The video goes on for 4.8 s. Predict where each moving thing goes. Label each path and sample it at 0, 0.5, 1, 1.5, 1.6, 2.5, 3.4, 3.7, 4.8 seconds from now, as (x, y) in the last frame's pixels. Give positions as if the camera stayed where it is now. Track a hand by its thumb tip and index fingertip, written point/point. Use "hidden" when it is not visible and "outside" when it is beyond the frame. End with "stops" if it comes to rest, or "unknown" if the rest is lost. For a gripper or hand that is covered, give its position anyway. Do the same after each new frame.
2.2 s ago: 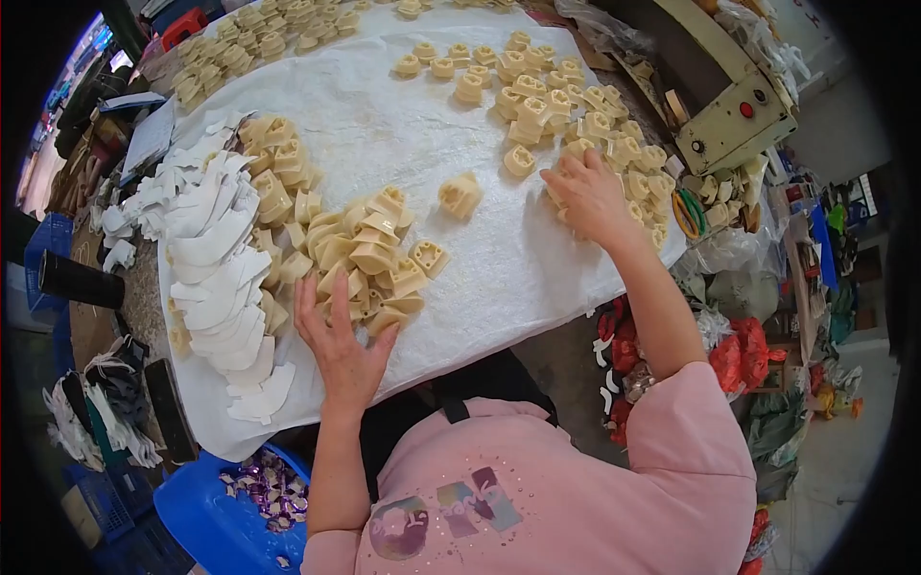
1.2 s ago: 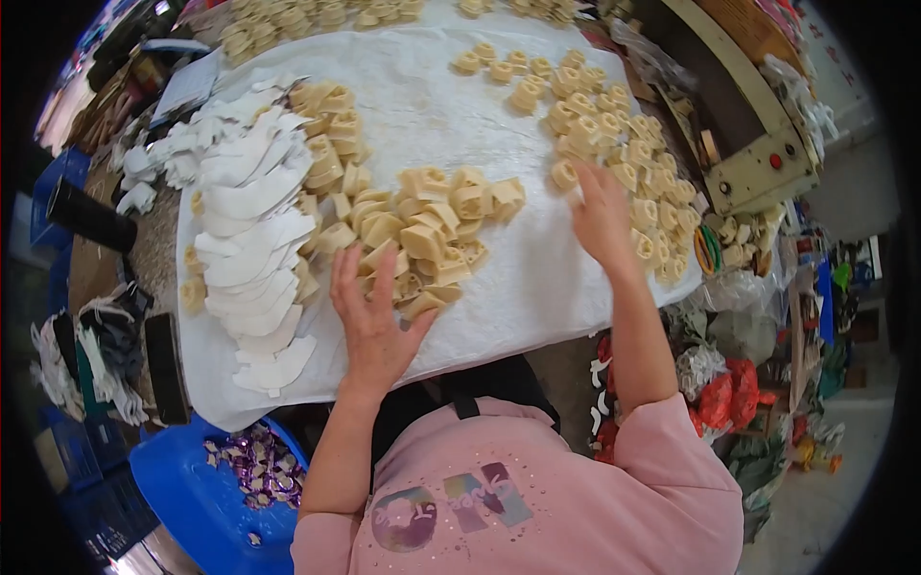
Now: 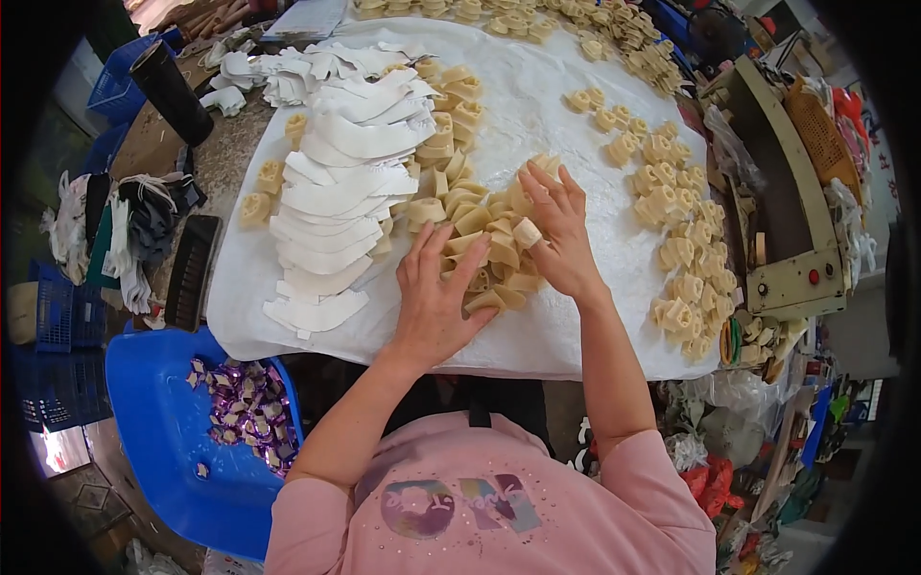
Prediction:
large stack of white-backed purple cutouts: (345, 180) (345, 180) (345, 180) (345, 180) (345, 180) (354, 195) (303, 74) (316, 233) (344, 239)
small bunch of white-backed purple cutouts: (314, 309) (314, 309) (314, 309) (343, 323) (348, 323) (381, 364) (414, 360) (445, 338) (426, 311)
left hand: (488, 312)/(489, 241) (477, 312)/(472, 253) (333, 351)/(321, 319) (351, 364)/(350, 344) (352, 366)/(352, 348) (315, 337)/(314, 303) (204, 123)/(247, 77) (254, 274)/(250, 219) (405, 364)/(411, 309)
right hand: (521, 218)/(527, 173) (529, 209)/(523, 172) (465, 323)/(450, 302) (387, 357)/(368, 337) (386, 358)/(369, 342) (411, 412)/(396, 403) (461, 374)/(461, 366) (495, 355)/(496, 346) (441, 382)/(437, 372)

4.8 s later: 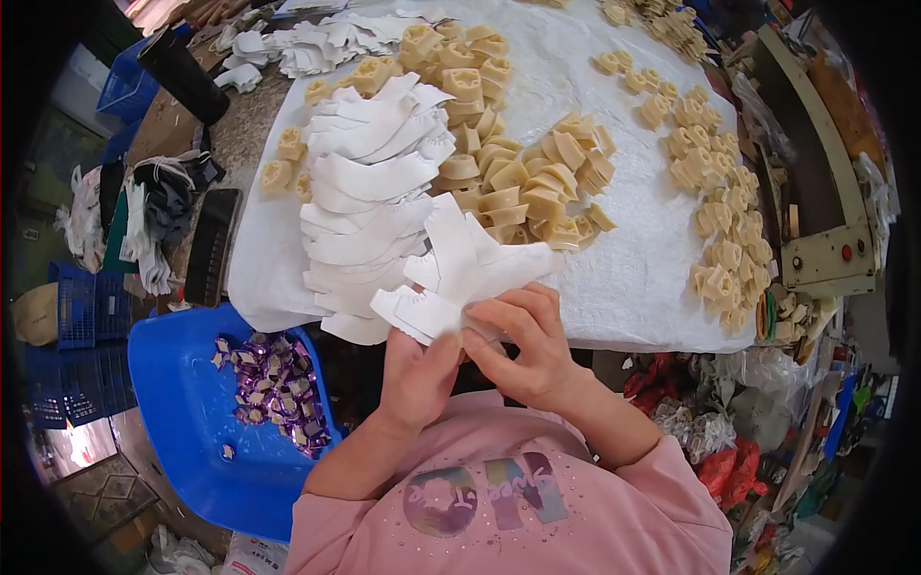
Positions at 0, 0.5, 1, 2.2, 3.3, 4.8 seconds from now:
small bunch of white-backed purple cutouts: (460, 269) (478, 256) (501, 244) (544, 214) (536, 229) (374, 217)
curved purple strip with white backing: hidden hidden hidden hidden (509, 292) (608, 266)
left hand: (439, 326)/(444, 269) (422, 294)/(454, 253) (420, 297)/(480, 256) (499, 278)/(511, 212) (482, 273)/(500, 234) (341, 246)/(296, 201)
right hand: (477, 348)/(472, 336) (481, 336)/(489, 304) (487, 322)/(476, 297) (515, 303)/(522, 285) (534, 304)/(529, 296) (662, 293)/(656, 276)

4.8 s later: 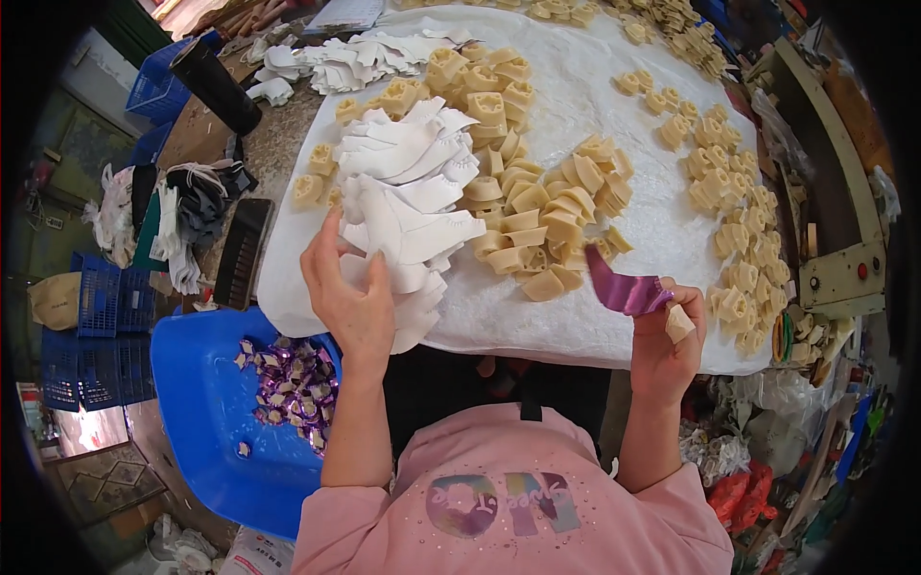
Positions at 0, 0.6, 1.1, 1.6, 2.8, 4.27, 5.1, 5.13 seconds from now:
curved purple strip with white backing: (623, 287) (543, 319) (500, 305) (510, 301) (494, 316) (510, 342) (493, 320) (530, 290)
beige plastic shoe heel: (614, 241) (614, 241) (614, 246) (633, 283) (536, 334) (536, 335) (509, 317) (502, 311)
left hand: (371, 259)/(330, 215) (529, 335)/(531, 290) (475, 293)/(503, 279) (485, 293)/(516, 283) (505, 316)/(529, 298) (530, 343)/(530, 320) (508, 339)/(510, 338) (499, 335)/(502, 333)
right hand: (674, 315)/(669, 298) (565, 357)/(571, 330) (626, 267)/(612, 225) (641, 298)/(644, 265) (557, 334)/(557, 323) (546, 349)/(547, 339) (542, 365)/(554, 338) (544, 371)/(561, 340)

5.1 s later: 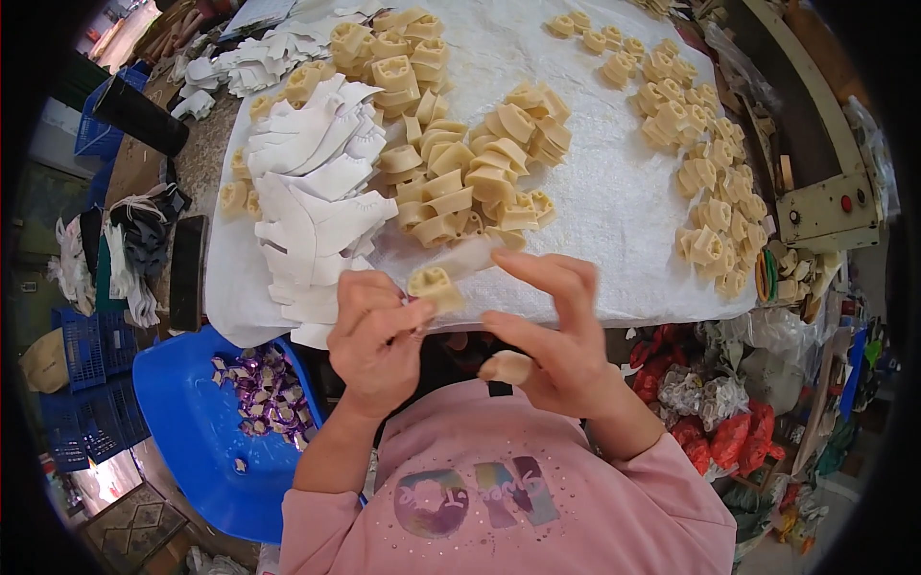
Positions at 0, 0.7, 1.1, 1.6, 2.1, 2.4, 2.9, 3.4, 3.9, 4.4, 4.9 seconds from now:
curved purple strip with white backing: (460, 262) (489, 323) (499, 333) (503, 324) (474, 314) (493, 318) (477, 329) (491, 316) (468, 297) (466, 303) (469, 310)
beige plastic shoe heel: (435, 289) (494, 317) (484, 332) (494, 329) (499, 320) (506, 332) (496, 320) (498, 339) (476, 317) stops
left hand: (436, 316)/(433, 315) (474, 334)/(484, 331) (480, 336)/(467, 336) (483, 340)/(477, 340) (491, 322)/(483, 314) (498, 325)/(490, 319) (478, 324)/(491, 264) (462, 326)/(490, 261) (453, 308)/(459, 256) (482, 332)/(463, 257) (499, 348)/(431, 234)
right hand: (486, 352)/(494, 317) (519, 317)/(496, 309) (512, 312)/(492, 287) (494, 319)/(478, 282) (505, 308)/(503, 296) (511, 330)/(513, 312) (500, 343)/(508, 266) (513, 275)/(485, 283) (482, 328)/(457, 299) (499, 305)/(457, 287) (481, 311)/(492, 282)

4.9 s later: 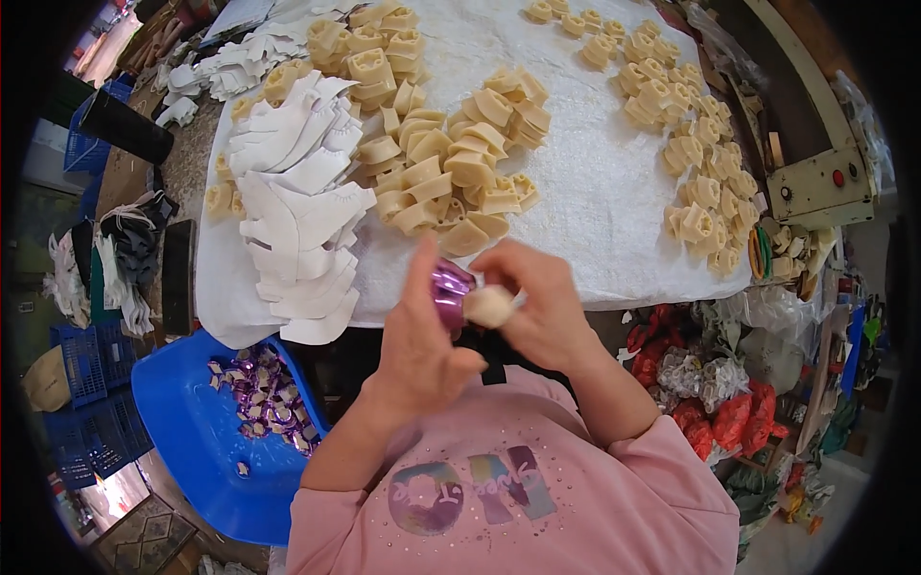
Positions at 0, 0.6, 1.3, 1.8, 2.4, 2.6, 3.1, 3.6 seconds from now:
small bunch of white-backed purple cutouts: (302, 220) (302, 220) (302, 220) (302, 220) (302, 220) (283, 219) (282, 220) (282, 206)
curved purple strip with white backing: (450, 295) (464, 336) (467, 287) (463, 287) (258, 364) (251, 408) hidden hidden
beige plastic shoe heel: (455, 298) (473, 318) (465, 301) (458, 295) (258, 367) (251, 408) hidden hidden
left hand: (481, 330)/(409, 221) (467, 328)/(467, 283) (492, 301)/(447, 275) (465, 295)/(441, 260) (270, 365)/(238, 349) (253, 407)/(225, 400) (279, 296)/(255, 265) (273, 263)/(275, 254)
right hand: (463, 295)/(474, 266) (483, 277)/(484, 292) (487, 263)/(458, 263) (475, 279)/(454, 257) (367, 251)/(339, 237) (329, 261)/(292, 259) (310, 245)/(303, 245) (326, 243)/(300, 250)

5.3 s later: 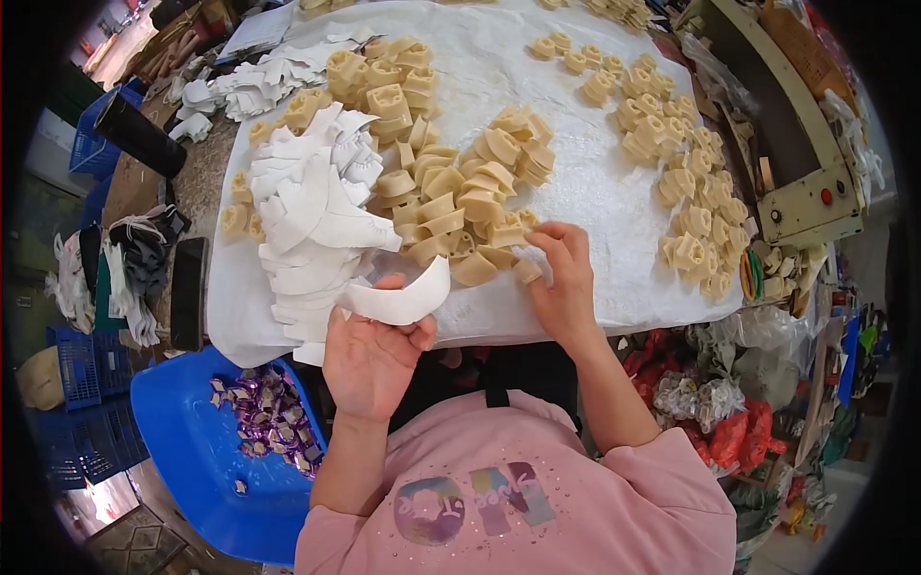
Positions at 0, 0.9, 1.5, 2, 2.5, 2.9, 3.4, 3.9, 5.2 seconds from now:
curved purple strip with white backing: (400, 300) (420, 294) (420, 314) (421, 323) (439, 318) (450, 319) (440, 302) (429, 284) (453, 350)
beige plastic shoe heel: (521, 226) (566, 210) (474, 331) (460, 321) (460, 311) (466, 308) (477, 337) (422, 307) (474, 328)
left hand: (340, 304)/(395, 278) (408, 297)/(437, 277) (429, 322)/(457, 293) (431, 325)/(457, 294) (429, 329)/(437, 305) (449, 330)/(453, 305) (480, 331)/(465, 332) (421, 332)/(424, 328) (469, 347)/(471, 339)
right hand: (536, 261)/(532, 238) (563, 228)/(573, 195) (492, 326)/(495, 316) (484, 325)/(475, 311) (494, 334)/(479, 325) (495, 325)/(485, 318) (494, 347)/(483, 344) (482, 348)/(486, 320) (497, 323)/(474, 322)

